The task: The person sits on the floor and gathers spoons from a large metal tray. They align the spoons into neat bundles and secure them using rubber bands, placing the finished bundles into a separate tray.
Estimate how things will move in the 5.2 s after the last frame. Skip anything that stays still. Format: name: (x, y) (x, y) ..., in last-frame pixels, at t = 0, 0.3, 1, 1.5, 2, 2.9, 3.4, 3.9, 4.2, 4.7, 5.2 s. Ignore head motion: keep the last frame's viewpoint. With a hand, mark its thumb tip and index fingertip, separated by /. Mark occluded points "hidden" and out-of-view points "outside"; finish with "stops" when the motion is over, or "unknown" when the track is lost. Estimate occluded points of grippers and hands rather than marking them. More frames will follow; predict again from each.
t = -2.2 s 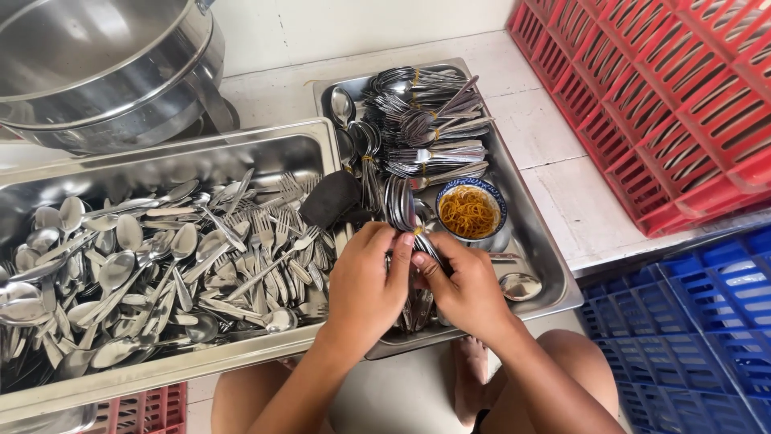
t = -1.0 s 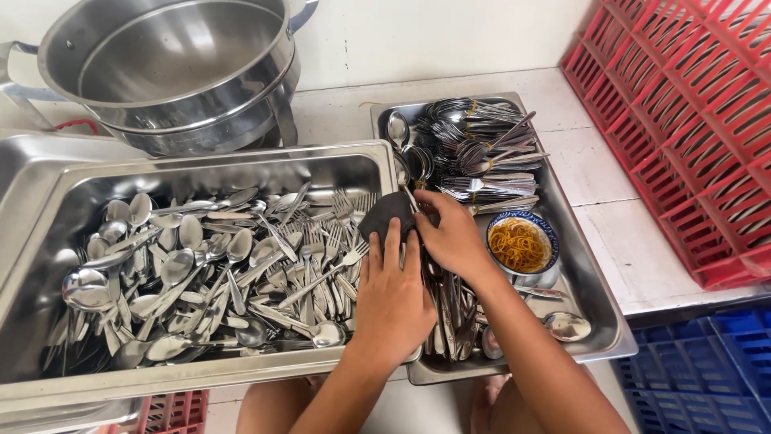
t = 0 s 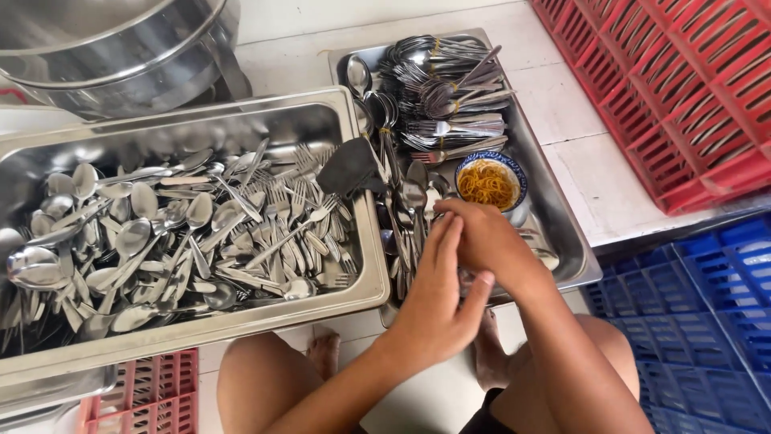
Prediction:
stack of steel spoons: hidden (431, 219) (430, 208) (454, 198) (462, 223) (468, 222) (462, 217) (454, 222) (461, 224) (458, 224) (451, 223)
steel spoon: hidden hidden hidden hidden hidden hidden hidden hidden hidden (490, 231) (487, 196)
left hand: (487, 280)/(461, 220) (452, 258)/(433, 215) (435, 254)/(427, 214) (441, 244)/(430, 212) (466, 239)/(454, 229) (455, 226)/(472, 230) (463, 224)/(479, 224) (459, 224)/(465, 215) (461, 225)/(472, 221) (459, 221)/(467, 219) (451, 214)/(458, 210)
right hand: (441, 234)/(435, 214) (450, 249)/(447, 231) (431, 238)/(437, 235) (452, 224)/(463, 224) (463, 242)/(467, 242) (472, 231)/(479, 227) (463, 230)/(470, 219) (485, 236)/(488, 231) (477, 262)/(471, 247) (483, 230)/(478, 221) (480, 253)/(493, 249)

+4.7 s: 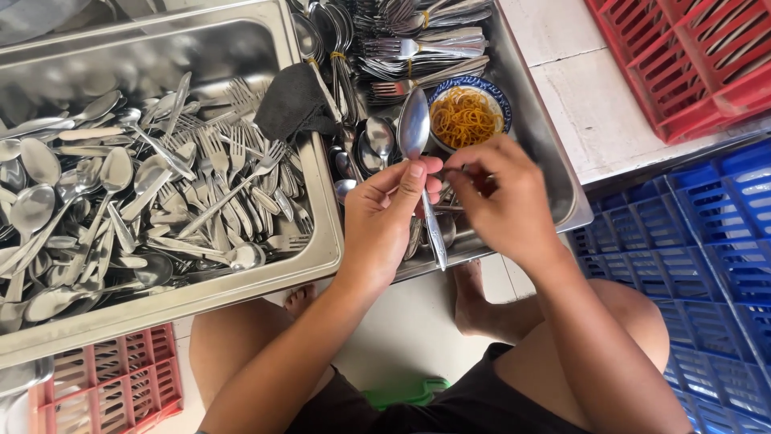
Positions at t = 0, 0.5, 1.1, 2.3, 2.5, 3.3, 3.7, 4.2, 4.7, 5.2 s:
stack of steel spoons: (419, 169) (412, 168) (393, 157) (393, 159) (398, 162) (414, 169) (406, 166) stops
steel spoon: (464, 175) (456, 128) (431, 170) hidden hidden hidden hidden hidden hidden hidden
steel spoon: hidden hidden hidden hidden hidden hidden (450, 202) (472, 138) (428, 152) (423, 153)
left hand: (422, 164)/(434, 161) (414, 155)/(424, 150) (385, 155)/(404, 156) (380, 154)/(411, 148) (385, 156)/(414, 158) (415, 164)/(433, 162) (405, 161)/(423, 161) (395, 152)/(416, 153) (402, 154)/(418, 152) (404, 153)/(418, 148)
right hand: (455, 174)/(449, 162) (449, 204)/(465, 198) (454, 199)/(449, 193) (430, 205)/(424, 195) (424, 216)/(427, 199) (458, 217)/(449, 205) (447, 213)/(440, 200) (493, 181)/(479, 182) (446, 191)/(442, 179) (441, 185)/(439, 173)

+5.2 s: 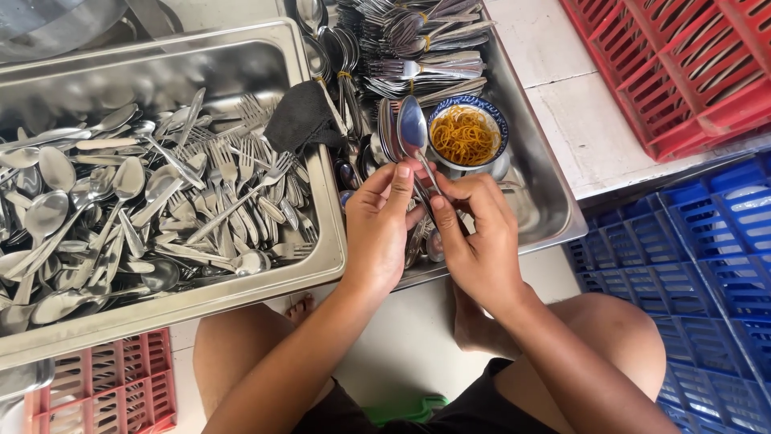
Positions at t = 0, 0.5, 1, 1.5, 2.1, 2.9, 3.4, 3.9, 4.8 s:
stack of steel spoons: (407, 172) (417, 169) (411, 175) (406, 173) (420, 180) (427, 175) (424, 175) (416, 180) (411, 175)
steel spoon: hidden hidden hidden (440, 232) (459, 174) (436, 172) hidden hidden hidden
left hand: (407, 165)/(420, 160) (425, 170)/(437, 161) (411, 170)/(428, 172) (405, 168)/(422, 170) (418, 176)/(428, 174) (423, 182)/(433, 183) (430, 180)/(434, 169) (415, 179)/(426, 173) (410, 173)/(419, 166)
right hand: (441, 194)/(439, 183) (447, 195)/(439, 186) (466, 227)/(448, 218) (458, 231)/(444, 225) (449, 194)/(451, 185) (441, 179)/(443, 171) (441, 179)/(430, 170) (443, 217)/(432, 205) (464, 182)/(470, 166)

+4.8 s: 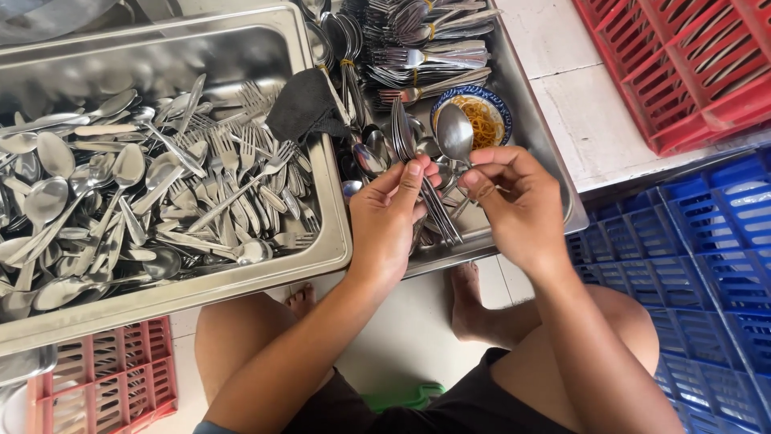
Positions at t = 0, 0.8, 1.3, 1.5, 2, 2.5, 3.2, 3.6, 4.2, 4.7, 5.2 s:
stack of steel spoons: (416, 166) (428, 168) (425, 177) (426, 179) (410, 172) (405, 164) (418, 169) (415, 170) (410, 168) stops
steel spoon: hidden hidden hidden hidden (434, 145) (412, 156) hidden hidden hidden hidden hidden
steel spoon: hidden hidden hidden hidden hidden hidden hidden hidden hidden (475, 212) (441, 143)
left hand: (415, 164)/(424, 157) (431, 170)/(430, 158) (426, 175)/(436, 174) (427, 180)/(436, 179) (407, 168)/(422, 170) (402, 166)/(415, 169) (426, 166)/(431, 162) (419, 169)/(424, 175) (412, 165)/(421, 161) stops
right hand: (469, 174)/(475, 158) (442, 182)/(441, 164) (446, 171)/(445, 160) (437, 203)/(429, 192) (451, 167)/(443, 151) (428, 180)/(424, 167) (444, 179)/(440, 172) (443, 206)/(444, 206) (433, 205)/(441, 226) (458, 198)/(473, 218) (466, 171)/(447, 161)

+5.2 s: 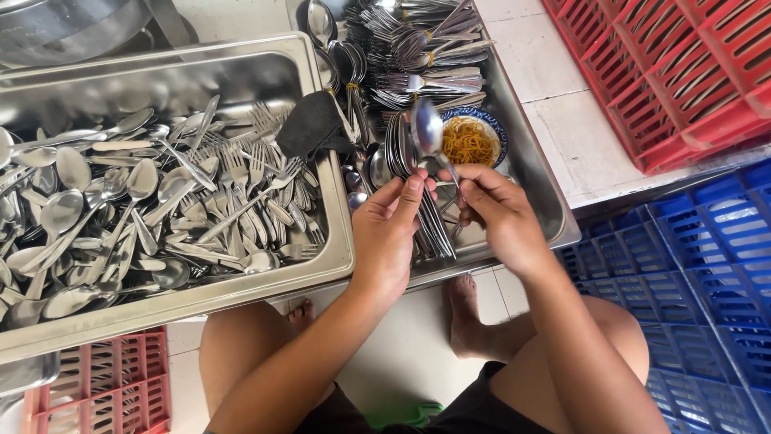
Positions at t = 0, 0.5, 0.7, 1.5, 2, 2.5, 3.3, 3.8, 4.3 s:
stack of steel spoons: (413, 181) (413, 175) (417, 174) (419, 184) (425, 191) (420, 188) (413, 172) (417, 172) (403, 169)
steel spoon: (442, 159) (424, 169) hidden hidden hidden hidden hidden hidden hidden
left hand: (415, 178)/(420, 172) (423, 178)/(422, 171) (426, 181)/(423, 173) (425, 184)/(426, 176) (438, 193)/(440, 188) (429, 188)/(430, 181) (421, 181)/(422, 176) (425, 183)/(423, 175) (408, 170)/(410, 167)
right hand: (466, 185)/(448, 176) (445, 195)/(434, 180) (449, 192)/(438, 176) (468, 176)/(461, 172) (424, 203)/(421, 206) (433, 193)/(433, 189) (446, 192)/(440, 174) (449, 192)/(438, 174) (432, 203)/(424, 192)

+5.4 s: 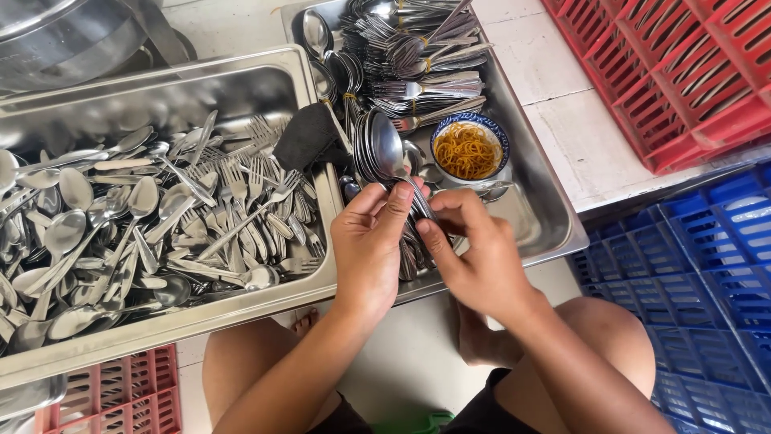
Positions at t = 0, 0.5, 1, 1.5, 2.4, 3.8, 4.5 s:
stack of steel spoons: (398, 181) (399, 185) (402, 184) (399, 193) (386, 192) (378, 187) (398, 191)
left hand: (408, 184)/(412, 183) (414, 194)/(428, 170) (416, 190)/(446, 189) (413, 197)/(441, 210) (392, 191)/(414, 211) (389, 190)/(412, 189) (415, 194)/(434, 209)
right hand: (424, 223)/(429, 207) (424, 224)/(416, 213) (427, 222)/(417, 221) (412, 231)/(421, 219) (422, 235)/(429, 229) (417, 217)/(420, 221) (418, 226)/(416, 228)

